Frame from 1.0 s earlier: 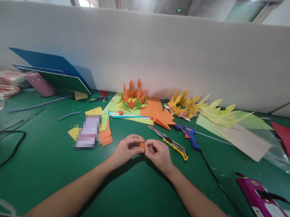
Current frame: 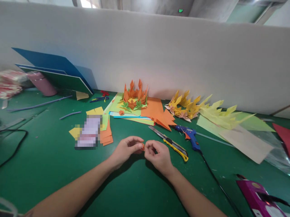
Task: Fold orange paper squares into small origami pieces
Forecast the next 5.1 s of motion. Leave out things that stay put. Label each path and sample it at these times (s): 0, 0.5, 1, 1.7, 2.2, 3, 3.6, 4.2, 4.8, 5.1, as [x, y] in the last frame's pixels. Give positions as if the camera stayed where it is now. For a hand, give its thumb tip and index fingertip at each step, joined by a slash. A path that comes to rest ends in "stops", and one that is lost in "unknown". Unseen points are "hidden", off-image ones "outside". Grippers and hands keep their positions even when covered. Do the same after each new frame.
small orange origami flower: [143, 148] [140, 151] [142, 148] [141, 143] [138, 141] [125, 110] stops
orange paper square: hidden hidden hidden hidden hidden hidden [163, 116] [137, 139] stops
orange paper square: hidden hidden hidden hidden hidden hidden hidden [144, 130] [167, 117] [164, 117]
left hand: [145, 144]/[143, 142] [146, 145]/[141, 149] [146, 156]/[146, 147] [143, 148]/[141, 141] [140, 143]/[141, 139] [146, 148]/[152, 149] [144, 136]/[145, 134] [138, 131]/[136, 126] [138, 131]/[137, 129] [138, 131]/[137, 130]
right hand: [147, 148]/[146, 152] [144, 151]/[143, 156] [145, 148]/[144, 152] [143, 146]/[140, 142] [148, 142]/[147, 136] [152, 138]/[148, 139] [161, 129]/[160, 121] [150, 140]/[145, 134] [173, 113]/[174, 111] [167, 117]/[166, 108]

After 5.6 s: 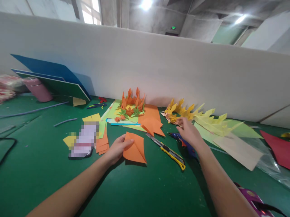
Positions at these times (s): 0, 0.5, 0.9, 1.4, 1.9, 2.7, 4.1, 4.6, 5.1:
orange paper square: [135, 149] [135, 148] [138, 152] [142, 157] [145, 152] [148, 151] [149, 156] [149, 155] [145, 154]
blue hot glue gun: [185, 143] [185, 139] [187, 136] stops
left hand: [137, 140]/[136, 138] [137, 139]/[136, 137] [140, 143]/[139, 140] [143, 148]/[138, 141] [143, 149]/[146, 151] [147, 149]/[142, 146] [149, 152]/[145, 153] [148, 149]/[142, 152] [141, 144]/[138, 150]
right hand: [178, 127]/[177, 121] [181, 146]/[190, 143] [167, 144]/[164, 134] [150, 161]/[142, 161] [148, 155]/[151, 158] [151, 153]/[152, 144] [146, 156]/[144, 150] [147, 153]/[145, 150] [141, 155]/[140, 156]

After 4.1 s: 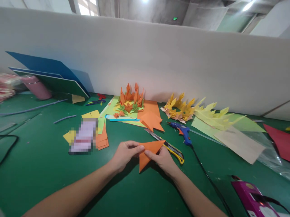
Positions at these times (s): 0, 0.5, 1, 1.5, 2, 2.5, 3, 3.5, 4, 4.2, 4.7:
orange paper square: [147, 151] [147, 150] [144, 149] [145, 146] [142, 144] [144, 145] [145, 142] [162, 131] [137, 127] [133, 123] [133, 124]
yellow utility knife: [169, 149] [169, 149] [169, 149] [169, 149] [169, 149] [169, 149] [169, 149] [169, 149] [169, 149] [163, 144] [177, 138]
left hand: [147, 146]/[143, 148] [145, 144]/[140, 147] [139, 140]/[136, 145] [136, 141]/[136, 142] [135, 137]/[134, 140] [134, 138]/[133, 140] [148, 151]/[143, 143] [136, 137]/[133, 133] [135, 135]/[129, 130] [132, 132]/[124, 127] [133, 133]/[132, 133]
right hand: [144, 151]/[142, 146] [145, 148]/[143, 145] [139, 150]/[138, 151] [139, 149]/[140, 158] [152, 140]/[154, 151] [140, 148]/[141, 158] [144, 146]/[146, 157] [161, 134]/[158, 142] [154, 144]/[154, 141] [163, 146]/[162, 141] [179, 140]/[176, 137]

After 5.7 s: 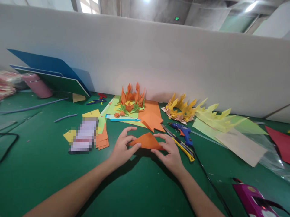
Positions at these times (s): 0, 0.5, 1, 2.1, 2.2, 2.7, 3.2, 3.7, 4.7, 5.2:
orange paper square: [147, 142] [148, 143] [147, 147] [146, 150] [145, 150] [146, 154] [148, 157] [148, 159] [145, 146] [149, 152]
left hand: [138, 142]/[138, 144] [141, 144]/[142, 140] [146, 147]/[142, 142] [143, 147]/[144, 147] [143, 147]/[145, 148] [144, 149]/[146, 152] [145, 150]/[145, 152] [145, 150]/[143, 153] [146, 143]/[141, 144] [153, 155]/[146, 151]
right hand: [152, 148]/[153, 148] [154, 145]/[156, 135] [150, 146]/[150, 139] [149, 147]/[147, 145] [149, 147]/[147, 146] [148, 148]/[147, 151] [149, 150]/[148, 154] [147, 150]/[146, 151] [153, 142]/[149, 139] [149, 145]/[150, 149]

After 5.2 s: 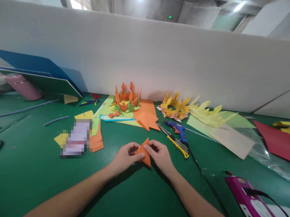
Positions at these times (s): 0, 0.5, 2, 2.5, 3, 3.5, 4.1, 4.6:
orange paper square: [145, 153] [145, 157] [137, 156] [139, 153] [141, 143] [138, 143] [141, 148] [140, 148]
left hand: [148, 155]/[142, 151] [143, 152]/[141, 156] [141, 143]/[136, 150] [142, 142]/[138, 144] [142, 143]/[136, 145] [140, 141]/[133, 138] [143, 145]/[140, 144] [142, 145]/[140, 144]
right hand: [143, 145]/[145, 149] [143, 147]/[142, 150] [138, 155]/[144, 159] [137, 151]/[142, 153] [139, 150]/[141, 146] [147, 144]/[149, 137] [147, 145]/[147, 141] [146, 145]/[146, 141]

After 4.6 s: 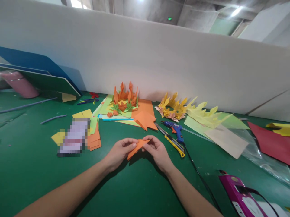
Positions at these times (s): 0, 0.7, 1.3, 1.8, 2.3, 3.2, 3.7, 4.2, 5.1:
orange paper square: [138, 147] [140, 147] [145, 147] [139, 149] [139, 150] [140, 148] [140, 153] [138, 154] [140, 148]
left hand: [139, 144]/[138, 142] [138, 145]/[139, 144] [148, 141]/[145, 144] [146, 143]/[140, 146] [145, 141]/[140, 146] [145, 142]/[141, 140] [146, 143]/[144, 146] [144, 143]/[143, 147] [142, 141]/[136, 138]
right hand: [143, 144]/[143, 140] [144, 145]/[144, 143] [150, 147]/[149, 144] [146, 146]/[143, 146] [147, 146]/[143, 144] [145, 144]/[143, 143] [146, 145]/[142, 147] [145, 146]/[141, 146] [147, 144]/[145, 145]

